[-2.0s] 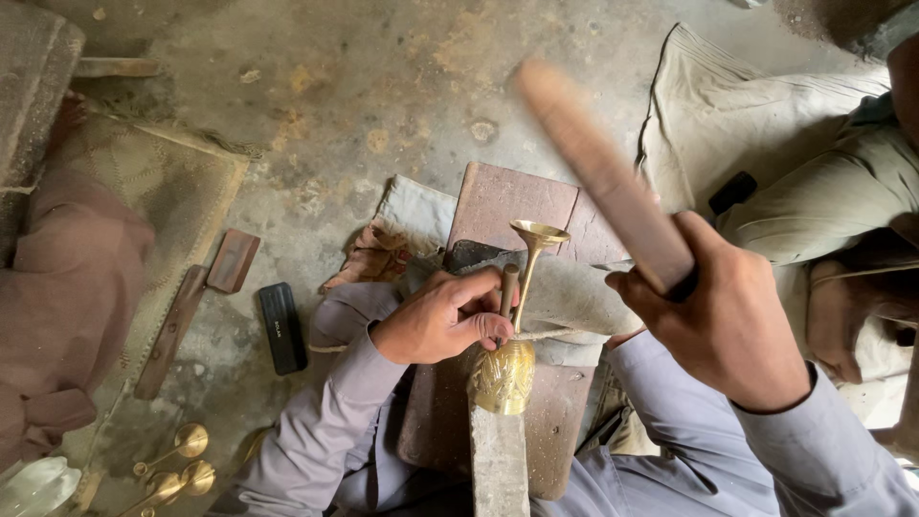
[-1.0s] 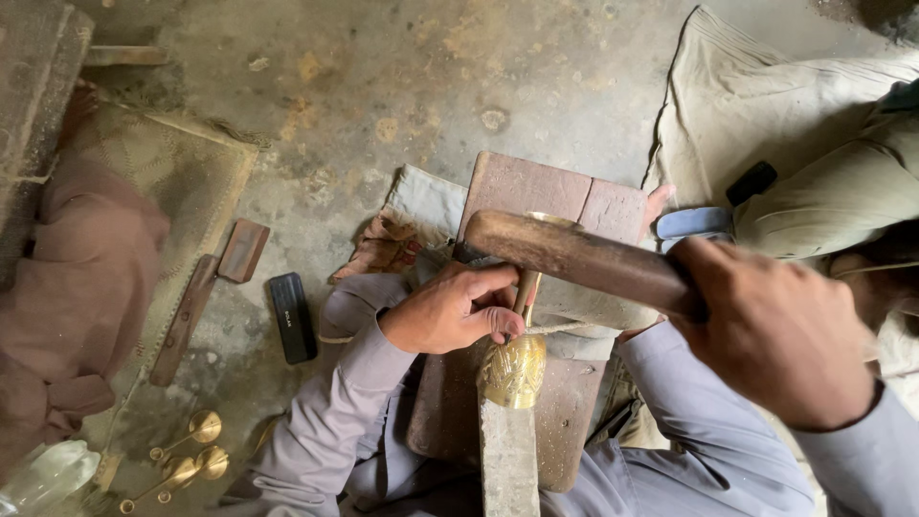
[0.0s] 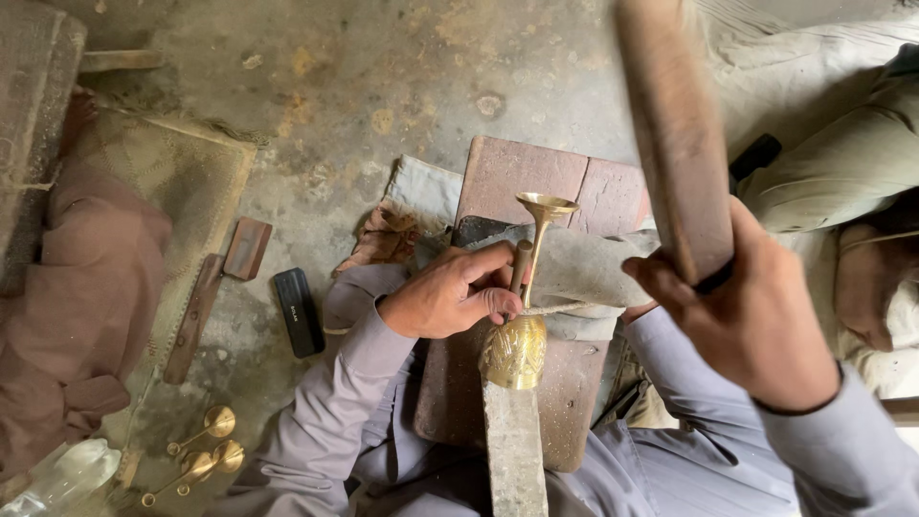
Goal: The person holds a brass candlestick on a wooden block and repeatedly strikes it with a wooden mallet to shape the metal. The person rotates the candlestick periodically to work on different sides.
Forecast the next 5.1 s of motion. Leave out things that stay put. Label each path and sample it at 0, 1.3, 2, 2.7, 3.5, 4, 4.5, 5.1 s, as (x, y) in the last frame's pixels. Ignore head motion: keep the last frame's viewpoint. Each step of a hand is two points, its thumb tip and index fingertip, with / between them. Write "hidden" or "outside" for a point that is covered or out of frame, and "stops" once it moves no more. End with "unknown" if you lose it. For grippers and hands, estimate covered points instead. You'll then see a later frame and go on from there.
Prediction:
flat wooden mallet: (695, 223) (697, 308) (732, 312) (767, 323) (746, 334) (728, 346) (723, 333) (714, 338)
small metal chisel: (518, 273) (543, 283) (547, 280) (557, 284) (557, 284) (561, 299) (556, 289) (553, 287)
left hand: (522, 303)/(524, 285) (544, 307)/(527, 291) (549, 308)/(540, 282) (557, 314)/(550, 283) (560, 311)/(551, 281) (559, 325)/(560, 296) (564, 317)/(547, 280) (559, 315)/(545, 281)
right hand: (636, 255)/(667, 213) (713, 335)/(715, 279) (707, 351)/(751, 287) (718, 361)/(755, 319) (711, 367)/(751, 318) (710, 372)/(738, 315) (732, 361)/(738, 298) (724, 362)/(733, 309)

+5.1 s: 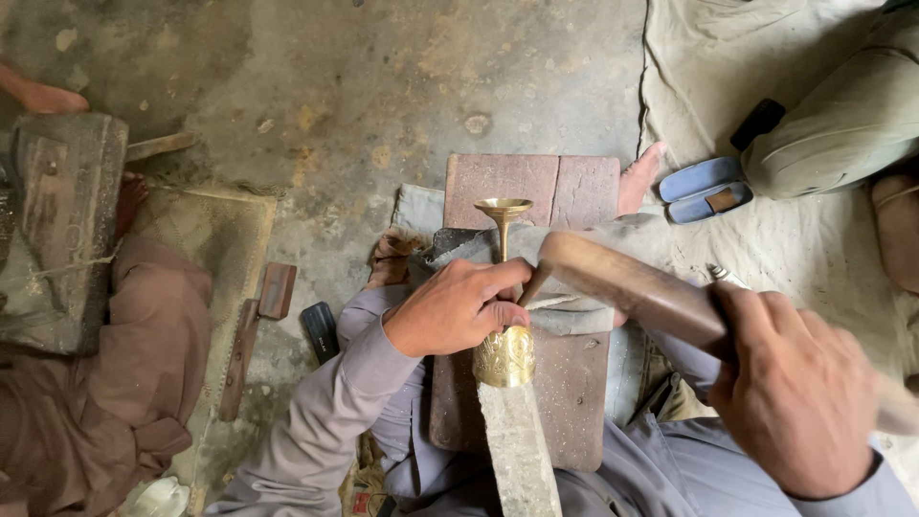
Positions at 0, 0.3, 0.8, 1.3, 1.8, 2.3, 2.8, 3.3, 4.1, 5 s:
flat wooden mallet: (711, 323) (714, 321) (700, 261) (708, 305) (673, 254) (661, 280) (631, 268) (575, 247) (699, 343) (659, 293)
small metal chisel: (530, 290) (523, 278) (516, 276) (498, 288) (491, 311) (492, 313) (484, 294) (477, 293) (467, 277) (507, 297)
left hand: (537, 317)/(523, 285) (535, 306)/(511, 277) (530, 300)/(511, 281) (506, 315)/(499, 299) (500, 335)/(488, 315) (501, 335)/(486, 321) (495, 315)/(479, 306) (495, 317)/(478, 306) (478, 304)/(477, 275) (515, 332)/(511, 302)
right hand: (725, 348)/(725, 290) (733, 343)/(732, 279) (717, 287)/(704, 235) (711, 317)/(711, 269) (630, 296)/(665, 252) (647, 293)/(651, 265) (622, 288)/(662, 242) (589, 274)/(627, 237) (670, 364)/(715, 330) (687, 338)/(693, 257)

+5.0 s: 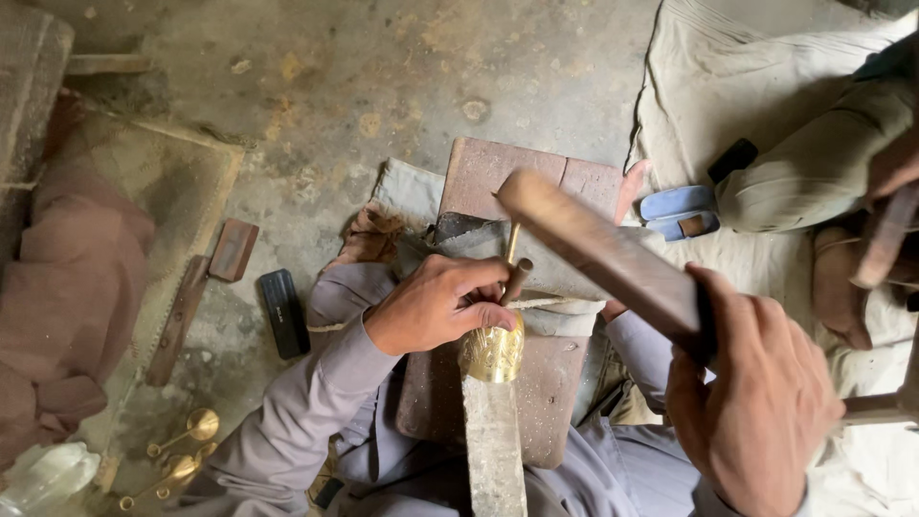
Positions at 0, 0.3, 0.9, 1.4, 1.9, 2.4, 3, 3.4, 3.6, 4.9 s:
flat wooden mallet: (668, 299) (702, 330) (765, 336) (709, 337) (776, 304) (760, 319) (746, 324) (743, 310) (704, 272) (774, 469)
small metal chisel: (513, 287) (523, 304) (516, 292) (528, 307) (518, 286) (532, 305) (523, 302) (492, 262) (494, 258) (447, 335)
left hand: (519, 323)/(514, 292) (520, 338)/(523, 302) (516, 325)/(509, 291) (524, 339)/(528, 298) (517, 324)/(508, 290) (526, 331)/(537, 297) (519, 326)/(529, 289) (499, 293)/(496, 273) (498, 294)/(498, 273) (493, 354)/(440, 300)
right hand: (688, 344)/(709, 268) (674, 368)/(717, 306) (686, 352)/(724, 309) (681, 368)/(716, 314) (697, 343)/(750, 296) (682, 353)/(720, 302) (689, 364)/(721, 319) (707, 352)/(758, 306) (682, 313)/(731, 256) (595, 320)/(592, 312)

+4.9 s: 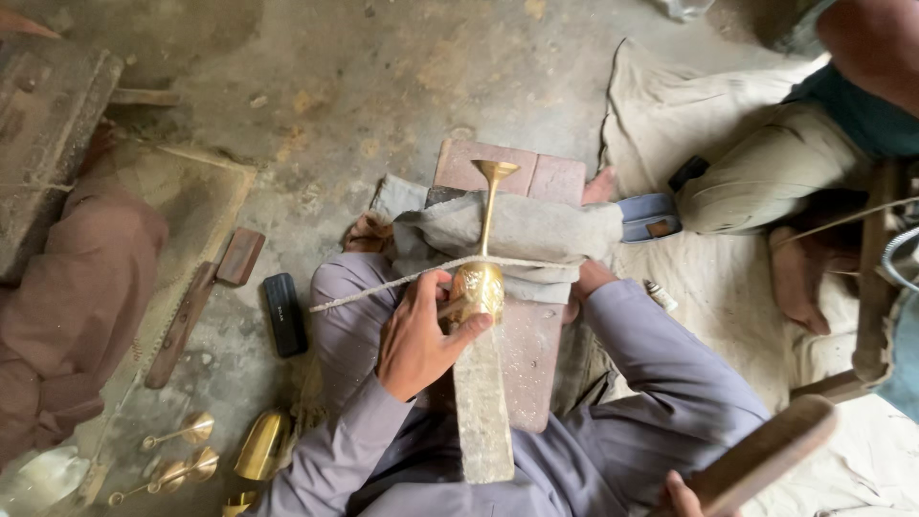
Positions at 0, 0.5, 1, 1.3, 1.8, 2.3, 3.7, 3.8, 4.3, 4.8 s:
flat wooden mallet: (747, 467) (681, 477) (655, 504) (661, 486) (675, 426) (667, 337) hidden hidden (539, 381) (539, 381)
small metal chisel: (449, 307) (463, 306) (456, 315) (458, 305) (421, 312) (438, 255) (561, 294) (560, 295) (563, 302) (561, 318)
left hand: (488, 322)/(445, 280) (488, 314)/(471, 287) (492, 319)/(472, 293) (483, 310)/(474, 285) (429, 323)/(426, 308) (459, 277)/(449, 258) (424, 309)/(426, 292) stops
right hand: (579, 333)/(577, 326) (609, 500)/(619, 488) outside/(604, 501) outside/(617, 501) (622, 451)/(642, 444) (624, 377)/(659, 375) (534, 291)/(536, 286) (533, 290)/(537, 285) (536, 299)/(538, 295) (535, 317)/(533, 313)

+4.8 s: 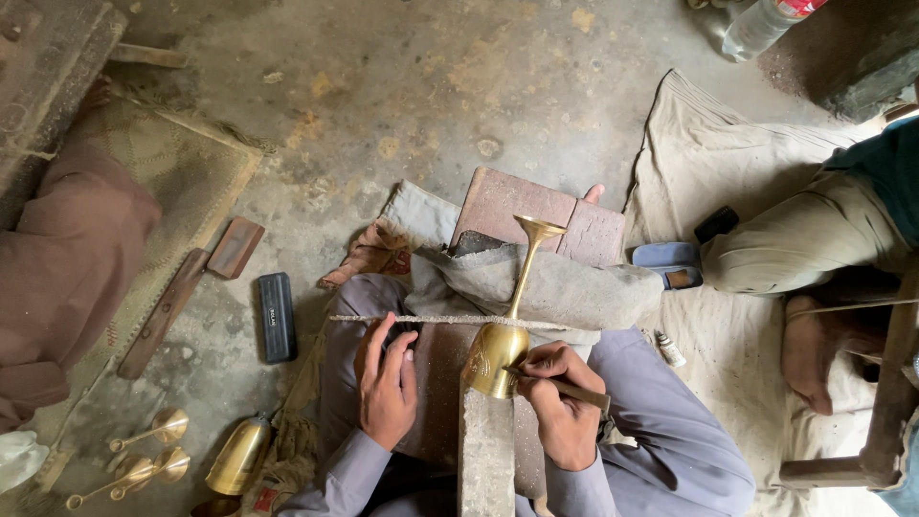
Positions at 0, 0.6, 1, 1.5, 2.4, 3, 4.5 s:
small metal chisel: (563, 388) (588, 375) (578, 352) (577, 353) (575, 382) (553, 396) (457, 391)
left hand: (406, 354)/(411, 334) (410, 355)/(414, 335) (410, 355)/(414, 336) (410, 355)/(414, 335) (412, 353)/(415, 335) (414, 358)/(419, 338) (480, 417)/(469, 411)
right hand: (533, 381)/(532, 378) (553, 369)/(553, 362) (542, 353)/(547, 346) (543, 354)/(547, 350) (545, 365)/(550, 359) (528, 366)/(536, 369) (577, 432)/(582, 427)

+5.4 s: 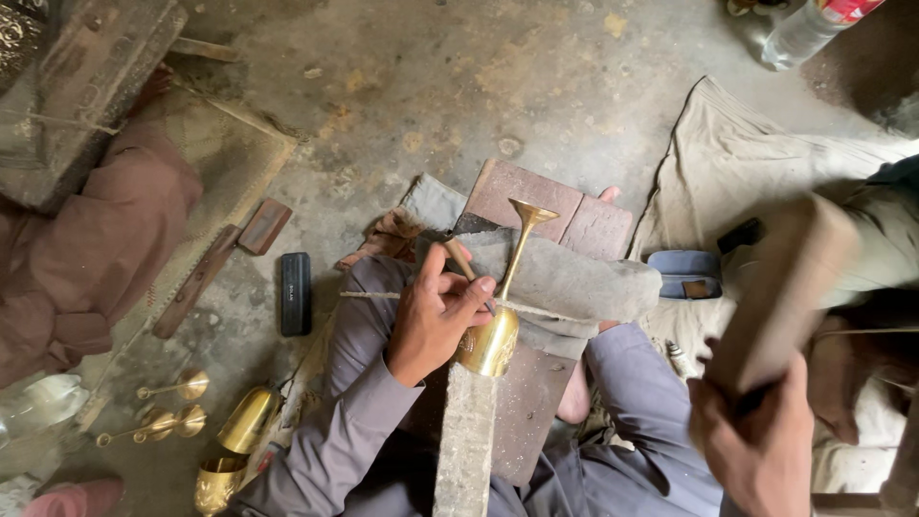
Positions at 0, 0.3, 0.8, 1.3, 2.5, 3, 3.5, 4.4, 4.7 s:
flat wooden mallet: (761, 337) (657, 239) (575, 206) (588, 211) (664, 266) (699, 299) (696, 315) (712, 345) (674, 293)
small metal chisel: (467, 271) (466, 273) (467, 267) (476, 268) (502, 283) (506, 295) (526, 297) (494, 271) (499, 273)
left hand: (487, 282)/(469, 264) (490, 284)/(473, 271) (490, 285)/(471, 274) (500, 289)/(480, 276) (520, 310)/(500, 284) (521, 307)/(508, 277) (533, 318)/(528, 284) (515, 291)/(496, 271) (519, 293)/(499, 268)
right hand: (708, 384)/(754, 341) (676, 243)/(655, 180) (623, 229)/(585, 167) (643, 214)/(610, 182) (683, 281)/(656, 240) (709, 322)/(688, 266) (705, 343)/(690, 287) (721, 372)/(747, 322) (728, 333)/(720, 256)

